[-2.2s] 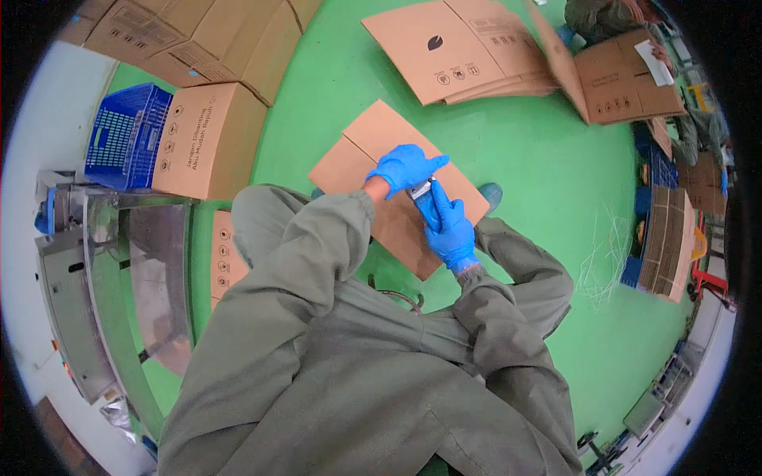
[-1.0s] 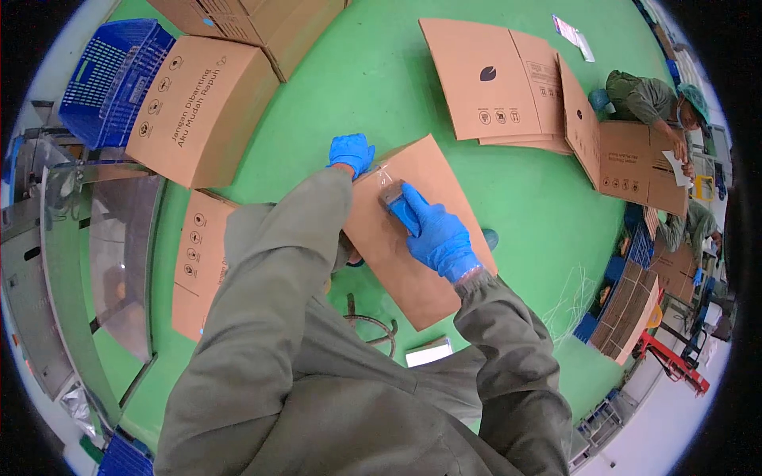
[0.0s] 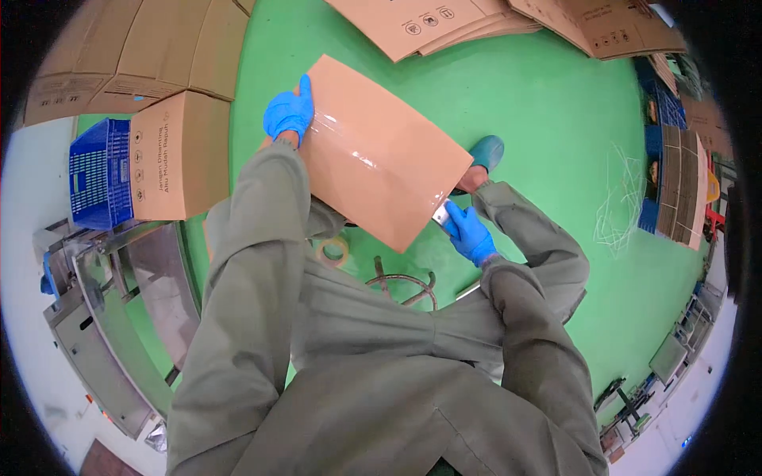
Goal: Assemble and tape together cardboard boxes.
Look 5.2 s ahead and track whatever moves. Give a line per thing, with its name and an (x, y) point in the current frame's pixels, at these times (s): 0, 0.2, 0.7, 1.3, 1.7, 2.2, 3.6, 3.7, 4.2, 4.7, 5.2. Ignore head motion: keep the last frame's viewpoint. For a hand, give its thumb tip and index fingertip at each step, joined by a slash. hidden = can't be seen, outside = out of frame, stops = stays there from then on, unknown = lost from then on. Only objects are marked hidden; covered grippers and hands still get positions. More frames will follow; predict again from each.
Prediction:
brown cardboard box: (375, 161) (370, 159) (378, 150) (60, 180) (89, 150) (103, 159) (132, 156) (133, 152) (123, 159) stops
brown cardboard box: (233, 286) (233, 286) (233, 286) (233, 286) (233, 286) (233, 286) (233, 286) (233, 286) (233, 286) (233, 286) (250, 284)
blue tape dispenser: (446, 220) (435, 219) (438, 249) (440, 231) (461, 216) hidden (437, 232) (439, 234) (443, 234) (463, 234) (442, 232)
left hand: (305, 79)/(291, 103) (303, 78)/(287, 102) (336, 129)/(317, 85) (115, 291)/(91, 350) (113, 223)/(96, 269) (126, 215)/(113, 251) (148, 204)/(133, 237) (150, 204)/(134, 236) (162, 251)/(168, 243) (318, 261)/(285, 258) (304, 265)/(283, 259)
right hand: (456, 230)/(445, 200) (446, 228)/(430, 198) (436, 263)/(426, 237) (437, 239)/(435, 217) (451, 223)/(451, 211) (442, 234)/(432, 215) (435, 239)/(435, 216) (437, 240)/(440, 212) (441, 241)/(434, 218) (462, 250)/(450, 225) (447, 239)/(444, 212)

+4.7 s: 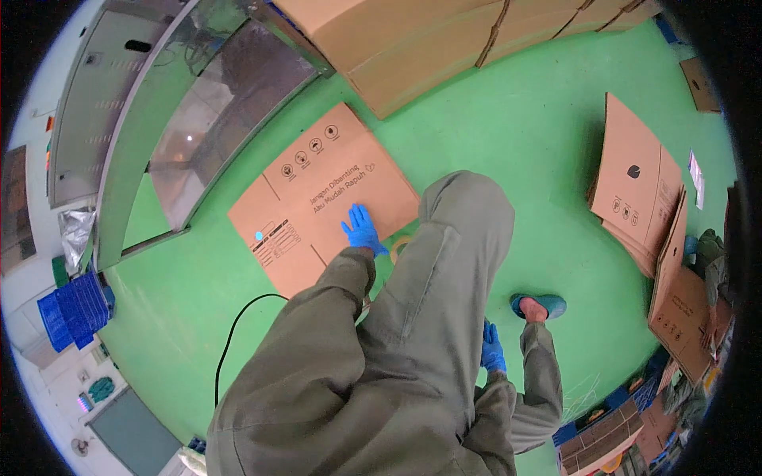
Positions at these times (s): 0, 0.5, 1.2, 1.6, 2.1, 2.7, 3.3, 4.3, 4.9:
brown cardboard box: (321, 200) (317, 194) (411, 286) (638, 325) (590, 352) (568, 314) (571, 351) (530, 296) (525, 274)
blue tape dispenser: (486, 336) (481, 322) (492, 302) (542, 315) (560, 322) (551, 307) (571, 366) (546, 274) (553, 285)
empty tape roll core: hidden hidden (485, 309) (530, 315) hidden hidden hidden hidden (538, 287)
left hand: (381, 241)/(361, 209) (367, 230)/(358, 207) (386, 185)/(397, 174) (636, 235)/(638, 227) (532, 305)/(561, 305) (577, 221)/(584, 172) (485, 327)/(485, 282) (489, 296)/(527, 224) (503, 286)/(528, 224)
right hand: (475, 345)/(485, 321) (481, 331)/(493, 311) (495, 305)/(515, 289) (546, 320)/(567, 317) (549, 325)/(575, 315) (525, 312)/(570, 315) (560, 360)/(590, 370) (539, 275)/(557, 277) (545, 295)/(564, 289)

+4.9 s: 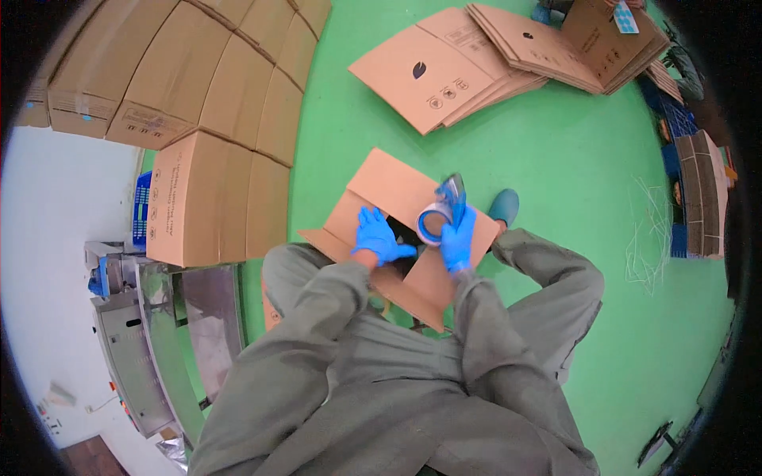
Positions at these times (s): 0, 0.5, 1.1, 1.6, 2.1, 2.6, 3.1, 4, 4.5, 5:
brown cardboard box: (399, 232) (411, 223) (422, 224) (415, 223) (415, 223) (415, 223) (415, 223) (431, 223) (430, 226) (420, 224)
blue tape dispenser: (443, 208) (452, 205) (441, 223) (443, 225) (444, 226) (436, 218) (384, 207) (385, 204) (454, 249) hidden
left hand: (411, 252)/(378, 207) (422, 194)/(407, 165) (429, 170)/(423, 185) (377, 145)/(378, 169) (443, 176)/(433, 193) (435, 176)/(425, 191) (341, 139)/(334, 153) (384, 172)/(372, 188) (375, 171)/(364, 191) (402, 166)/(388, 188)
right hand: (447, 220)/(457, 198) (456, 212)/(460, 189) (450, 251)/(450, 208) (453, 247)/(450, 206) (454, 246)/(449, 206) (451, 243)/(442, 200) (405, 224)/(386, 189) (391, 219)/(380, 195) (460, 263)/(457, 251) (458, 259)/(458, 250)

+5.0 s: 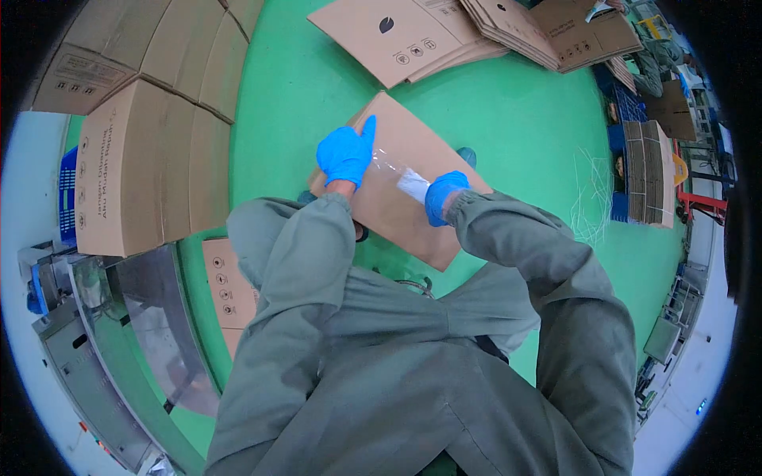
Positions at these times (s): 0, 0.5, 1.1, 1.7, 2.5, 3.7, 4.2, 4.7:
brown cardboard box: (399, 181) (401, 190) (378, 183) (400, 178) (378, 169) (388, 148) stops
blue tape dispenser: hidden hidden (470, 198) (321, 149) (332, 148) (495, 227) (493, 227) (493, 244)
empty tape roll core: hidden hidden (466, 222) hidden hidden (482, 255) (507, 258) (504, 275)
left hand: (373, 119)/(352, 143) (386, 131)/(364, 154) (341, 114)/(312, 113) (325, 164)/(298, 162) (349, 146)/(318, 136) (462, 212)/(469, 211) (490, 241)/(488, 218) (481, 260)/(479, 227)
right hand: (437, 217)/(434, 207) (433, 214)/(423, 195) (475, 215)/(486, 176) (382, 173)/(395, 147) (365, 164)/(368, 161) (520, 249)/(506, 231) (524, 263)/(518, 242) (529, 273)/(517, 251)

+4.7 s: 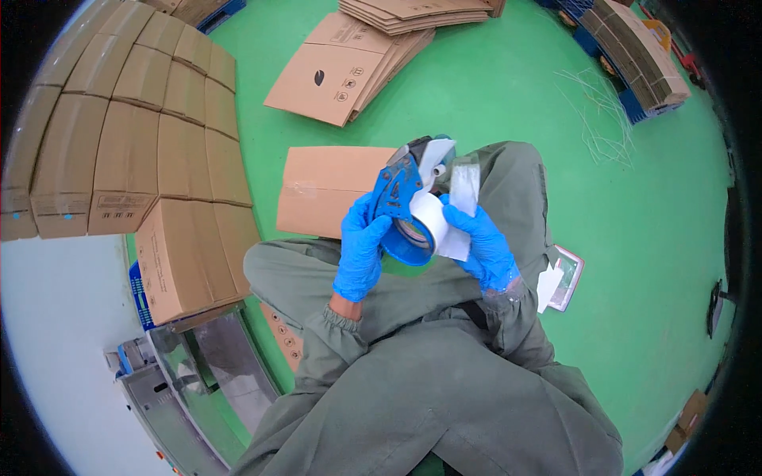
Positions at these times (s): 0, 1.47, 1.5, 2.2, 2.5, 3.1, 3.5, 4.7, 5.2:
blue tape dispenser: (405, 200) (361, 190) (375, 189) (445, 159) (372, 135) (425, 189) (387, 165) (356, 152) (361, 164)
full roll of clear tape: (368, 286) (368, 286) (368, 286) (368, 286) (368, 286) (381, 285) (256, 290) (296, 202) (336, 223)
left hand: (393, 219)/(386, 193) (351, 195)/(349, 175) (359, 198)/(360, 183) (289, 302)/(267, 276) (333, 301)/(331, 305) (376, 290)/(372, 296) (263, 299)/(264, 288) (282, 225)/(312, 208) (312, 231)/(319, 219)
right hand: (450, 208)/(438, 194) (563, 286)/(562, 285) (574, 270)/(570, 265) (422, 135)/(417, 131) (380, 129)/(366, 135) (436, 190)/(435, 171) (407, 167)/(402, 154) (370, 177)/(378, 158) (378, 179)/(386, 165)

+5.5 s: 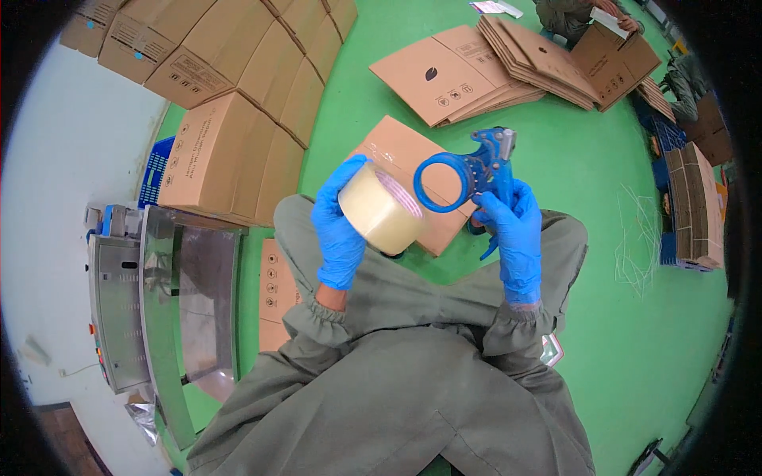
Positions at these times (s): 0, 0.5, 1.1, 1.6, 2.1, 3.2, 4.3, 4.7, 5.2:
blue tape dispenser: (470, 173) (459, 190) (462, 192) (450, 191) (478, 194) (449, 172) (462, 221) (462, 211) (471, 198)
full roll of clear tape: (381, 208) (410, 222) (394, 218) (406, 223) (385, 231) (401, 209) (408, 238) (410, 222) (408, 207)
left hand: (364, 190)/(357, 163) (404, 202)/(392, 155) (388, 207)/(398, 163) (407, 203)/(391, 157) (388, 226)/(379, 209) (394, 200)/(388, 163) (388, 213)/(409, 188) (382, 196)/(407, 182) (395, 211)/(387, 167)
right hand: (482, 195)/(492, 185) (463, 215)/(475, 199) (470, 218)/(482, 201) (455, 227)/(470, 201) (482, 213)/(492, 208) (453, 219)/(466, 179) (462, 238)/(453, 213) (459, 219)/(452, 177) (428, 249)/(462, 181)

